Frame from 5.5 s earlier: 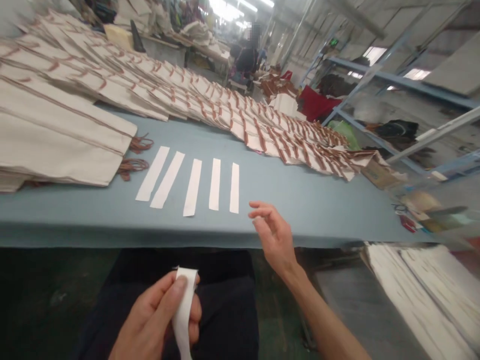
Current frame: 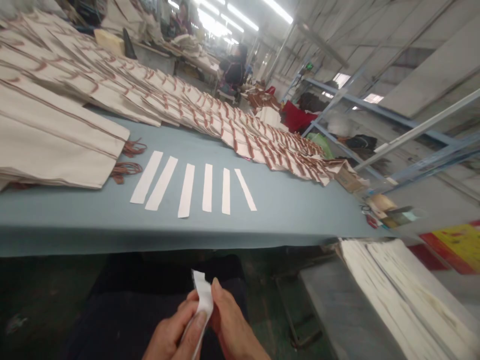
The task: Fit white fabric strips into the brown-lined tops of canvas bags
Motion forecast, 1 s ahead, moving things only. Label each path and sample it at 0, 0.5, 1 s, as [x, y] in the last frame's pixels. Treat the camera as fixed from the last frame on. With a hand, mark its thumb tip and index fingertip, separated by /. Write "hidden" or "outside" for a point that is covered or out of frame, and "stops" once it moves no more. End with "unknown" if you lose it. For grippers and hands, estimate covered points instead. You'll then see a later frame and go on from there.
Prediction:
white fabric strip: [203, 302] [184, 311] [186, 314]
right hand: [216, 276]/[187, 304] [176, 313]/[162, 327] [177, 331]/[172, 321]

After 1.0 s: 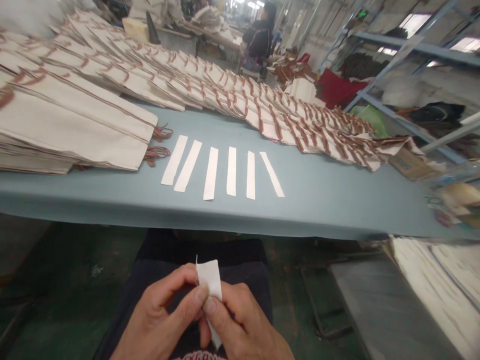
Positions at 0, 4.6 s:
white fabric strip: [211, 290] [236, 319]
left hand: [213, 284]/[207, 296] [205, 291]/[207, 285]
right hand: [203, 304]/[199, 294] [244, 321]/[237, 318]

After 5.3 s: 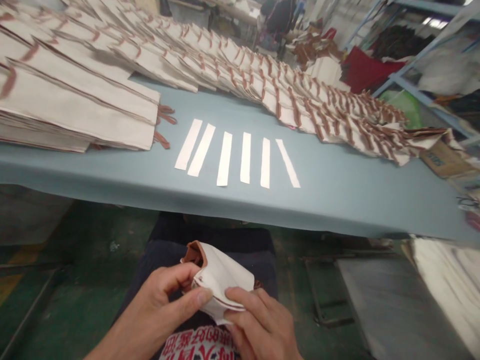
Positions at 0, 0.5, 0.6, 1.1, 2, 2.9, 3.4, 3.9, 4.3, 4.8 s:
white fabric strip: [222, 319] [233, 313] [233, 313] [225, 313] [217, 335] [210, 328] [244, 333] [253, 346] [259, 333] [263, 329]
brown-lined canvas bag: [222, 278] [229, 278] [229, 277] [227, 282] [221, 286] [222, 281] [226, 306] [229, 286] [235, 298] [228, 292]
left hand: [213, 288]/[201, 306] [219, 277]/[220, 291] [218, 277]/[221, 291] [210, 271]/[211, 289] [208, 266]/[204, 296] [220, 289]/[205, 321] [242, 282]/[238, 306] [278, 302]/[256, 310] [251, 284]/[242, 302] [236, 281]/[227, 303]
right hand: [235, 315]/[226, 320] [246, 308]/[236, 312] [245, 308]/[235, 314] [235, 307]/[227, 314] [233, 326]/[220, 332] [219, 326]/[209, 325] [240, 334]/[232, 321] [239, 325]/[237, 334] [275, 350]/[251, 328] [268, 318]/[257, 328]

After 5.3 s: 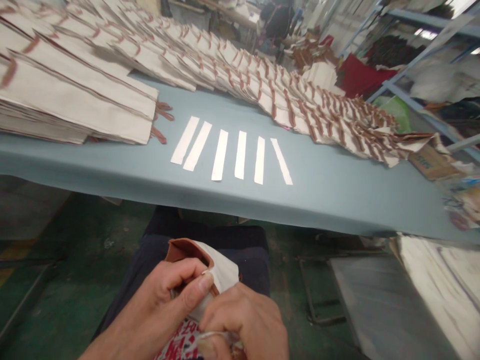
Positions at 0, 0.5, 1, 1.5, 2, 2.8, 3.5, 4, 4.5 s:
white fabric strip: [234, 310] [221, 312] [224, 278] [226, 275] [230, 270] [225, 269] stops
brown-lined canvas bag: [211, 270] [202, 283] [203, 295] [207, 292] stops
left hand: [215, 274]/[200, 309] [210, 271]/[201, 311] [213, 260]/[208, 294] [223, 256]/[217, 283] [229, 250]/[218, 277] [215, 248]/[214, 276] [221, 253]/[212, 278] stops

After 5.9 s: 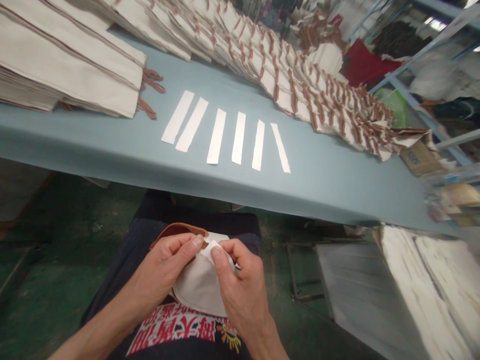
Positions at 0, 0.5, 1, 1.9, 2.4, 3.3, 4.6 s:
white fabric strip: [213, 251] [212, 253] [224, 260] [213, 265] [206, 262] [198, 268] [211, 275]
left hand: [212, 238]/[201, 262] [206, 235]/[200, 263] [216, 251]/[200, 264] [202, 257]/[188, 275] [202, 255]/[196, 273] [193, 255]/[198, 263] [209, 253]/[193, 271]
right hand: [216, 248]/[210, 261] [216, 250]/[210, 263] [216, 249]/[210, 262] [215, 248]/[216, 261] [205, 251]/[207, 261] [199, 249]/[204, 261] [196, 232]/[201, 254]

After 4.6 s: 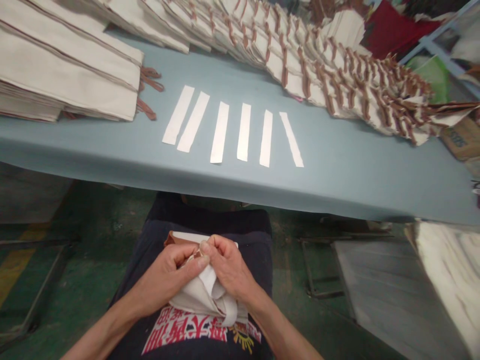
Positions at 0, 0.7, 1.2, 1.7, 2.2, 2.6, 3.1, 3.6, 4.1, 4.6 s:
white fabric strip: [217, 286] [216, 279] [212, 274] [208, 304] [192, 332] [177, 359] outside [166, 354] [166, 350] [189, 354]
brown-lined canvas bag: [199, 284] [199, 279] [200, 271] [185, 267] [129, 279] [174, 309] [170, 316] [178, 315] [174, 307] [185, 301]
left hand: [215, 262]/[200, 279] [203, 254]/[190, 270] [203, 243]/[192, 266] [183, 256]/[164, 281] unknown
right hand: [200, 241]/[207, 260] [209, 278]/[220, 294] [212, 272]/[225, 293] [251, 288]/[249, 294] outside/[106, 303] [150, 334]/[192, 310] [159, 323]/[183, 329] [141, 347]/[179, 324] [144, 314]/[184, 318] [178, 319]/[198, 318]

